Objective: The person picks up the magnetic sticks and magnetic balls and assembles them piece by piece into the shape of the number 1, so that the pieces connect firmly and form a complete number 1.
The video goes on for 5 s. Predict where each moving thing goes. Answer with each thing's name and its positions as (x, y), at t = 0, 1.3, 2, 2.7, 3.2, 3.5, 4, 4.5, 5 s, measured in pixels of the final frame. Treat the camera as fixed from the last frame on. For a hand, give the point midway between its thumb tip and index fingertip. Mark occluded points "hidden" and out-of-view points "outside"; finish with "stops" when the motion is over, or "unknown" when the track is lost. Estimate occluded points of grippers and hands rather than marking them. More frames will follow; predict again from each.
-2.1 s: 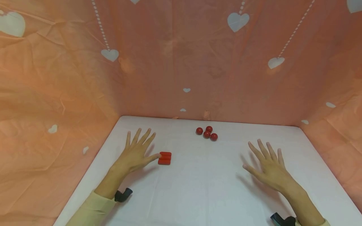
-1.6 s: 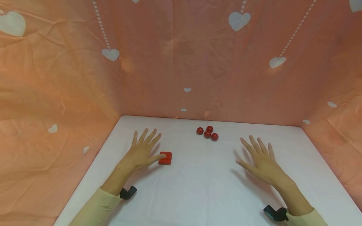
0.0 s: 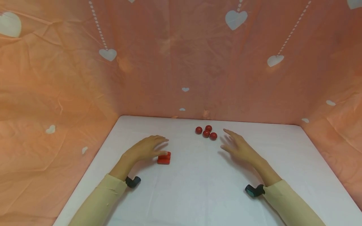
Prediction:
red magnetic stick: (166, 153) (166, 153) (165, 153) (172, 149) (178, 149) (182, 150) (187, 150) (191, 151) (195, 152)
left hand: (165, 147) (162, 154) (163, 153) (170, 151) (176, 151) (180, 151) (185, 151) (189, 153) (194, 154)
right hand: (220, 138) (215, 136) (212, 136) (212, 136) (212, 136) (213, 136) (213, 137) (211, 138) (210, 141)

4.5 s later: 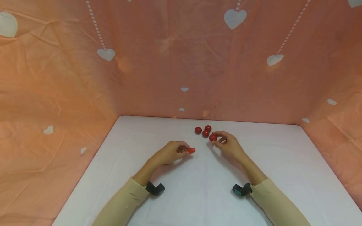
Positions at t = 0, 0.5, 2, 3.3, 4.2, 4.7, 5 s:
red magnetic stick: (191, 151) (194, 152) (199, 156) (202, 154) (209, 157) stops
red magnetic ball: (213, 138) (211, 140) (204, 146) (208, 146) (212, 148) stops
left hand: (188, 154) (193, 154) (197, 158) (197, 150) (200, 136) (203, 135) (205, 134)
right hand: (211, 139) (209, 141) (202, 147) (205, 147) (210, 149) stops

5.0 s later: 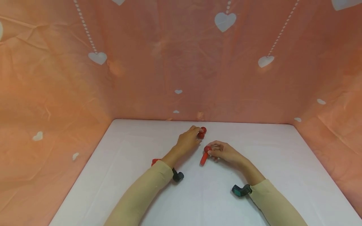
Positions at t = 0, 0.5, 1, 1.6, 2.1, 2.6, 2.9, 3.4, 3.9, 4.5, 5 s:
red magnetic ball: (201, 136) (201, 135) (200, 136) (200, 138) (199, 140) (196, 142) (195, 144) (195, 149) (192, 155) (194, 159) (196, 159)
left hand: (200, 136) (200, 136) (200, 137) (199, 139) (198, 140) (196, 142) (195, 145) (194, 150) (191, 156) (193, 160) (195, 160)

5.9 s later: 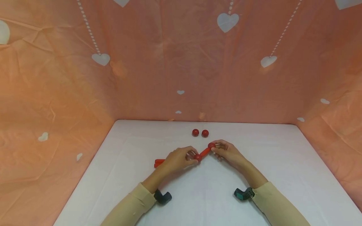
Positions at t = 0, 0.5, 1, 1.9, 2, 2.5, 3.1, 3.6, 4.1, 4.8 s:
left hand: (196, 160) (194, 158) (193, 157) (192, 156) (193, 156) (194, 156) (194, 156) (193, 156) (188, 151) (179, 150)
right hand: (209, 147) (208, 148) (209, 147) (201, 152) (200, 153) stops

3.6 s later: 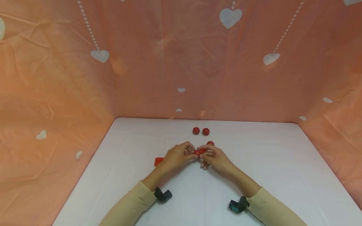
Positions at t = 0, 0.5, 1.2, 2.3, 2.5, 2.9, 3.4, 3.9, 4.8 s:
red magnetic stick: (159, 159) (159, 159) (159, 159) (159, 159) (159, 159) (159, 159) (161, 160) (162, 159) (171, 151)
left hand: (194, 155) (189, 150) (179, 149) (162, 156) (161, 158) (161, 160) (160, 160) (161, 159) (169, 153)

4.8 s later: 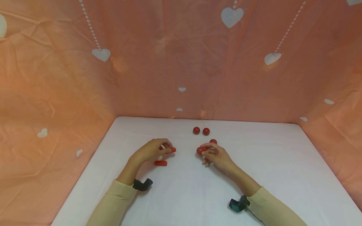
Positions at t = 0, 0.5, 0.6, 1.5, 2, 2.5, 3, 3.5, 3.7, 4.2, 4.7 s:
red magnetic stick: (171, 150) (177, 151) (178, 151) (189, 151) (192, 154) (194, 156) stops
left hand: (169, 152) (175, 152) (176, 152) (188, 153) (190, 156) (192, 158) (193, 158) (193, 157) (194, 157) (192, 156) (189, 152)

